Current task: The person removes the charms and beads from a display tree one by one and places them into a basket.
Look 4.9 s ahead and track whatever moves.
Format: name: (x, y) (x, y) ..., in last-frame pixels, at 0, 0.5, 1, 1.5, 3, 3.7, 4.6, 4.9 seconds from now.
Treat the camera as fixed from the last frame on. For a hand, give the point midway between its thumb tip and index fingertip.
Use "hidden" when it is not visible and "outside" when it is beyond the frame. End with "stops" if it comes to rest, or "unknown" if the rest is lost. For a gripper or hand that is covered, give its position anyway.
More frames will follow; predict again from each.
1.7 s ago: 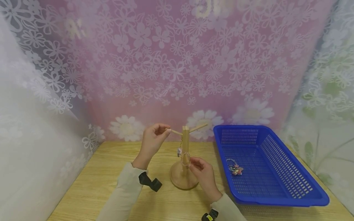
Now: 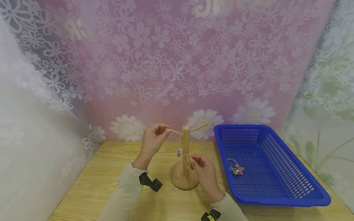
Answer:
pink bead bracelet: (188, 161) (189, 162) (189, 162) (190, 163) (202, 164) (227, 161) (239, 154) (240, 152)
right hand: (193, 158) (194, 157) (195, 157) (196, 157) (209, 158) (233, 154) (244, 147) (246, 145)

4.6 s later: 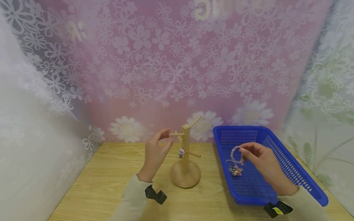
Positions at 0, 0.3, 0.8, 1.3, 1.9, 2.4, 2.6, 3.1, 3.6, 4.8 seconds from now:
pink bead bracelet: (238, 155) (239, 153) (242, 149) (244, 147) (243, 147) (246, 148) (248, 149) (246, 154) (246, 157) (242, 164)
left hand: (176, 134) (174, 134) (176, 133) (178, 131) (182, 132) (181, 134) (180, 135) (177, 139) (176, 143) (174, 144)
right hand: (243, 148) (245, 146) (247, 143) (249, 140) (247, 140) (250, 141) (251, 143) (250, 148) (250, 151) (241, 139)

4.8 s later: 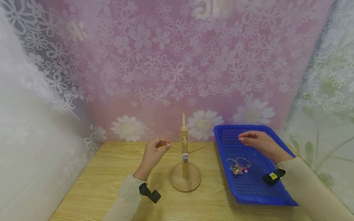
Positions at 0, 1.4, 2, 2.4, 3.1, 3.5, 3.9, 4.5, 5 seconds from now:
right hand: (242, 138) (203, 158) (195, 167) (194, 166) (189, 163) (189, 162) (189, 161) stops

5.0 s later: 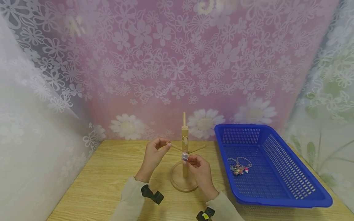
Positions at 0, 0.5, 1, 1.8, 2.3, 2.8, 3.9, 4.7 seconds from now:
white and purple figurine keychain: (185, 157) (185, 157) (185, 157) (186, 158) (186, 158) (187, 159) (186, 163) (185, 168)
right hand: (188, 160) (187, 159) (187, 159) (188, 160) (188, 161) (189, 162) (189, 166) (189, 170)

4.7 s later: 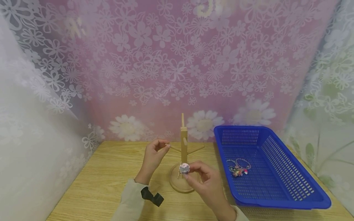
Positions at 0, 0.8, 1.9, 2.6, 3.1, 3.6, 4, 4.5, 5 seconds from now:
white and purple figurine keychain: (184, 169) (212, 162) (251, 144) (255, 132) (251, 132) (245, 140) (244, 145) (240, 154) (244, 165)
right hand: (189, 171) (215, 166) (253, 149) (258, 136) (254, 136) (250, 142) (249, 147) (247, 153) (246, 150)

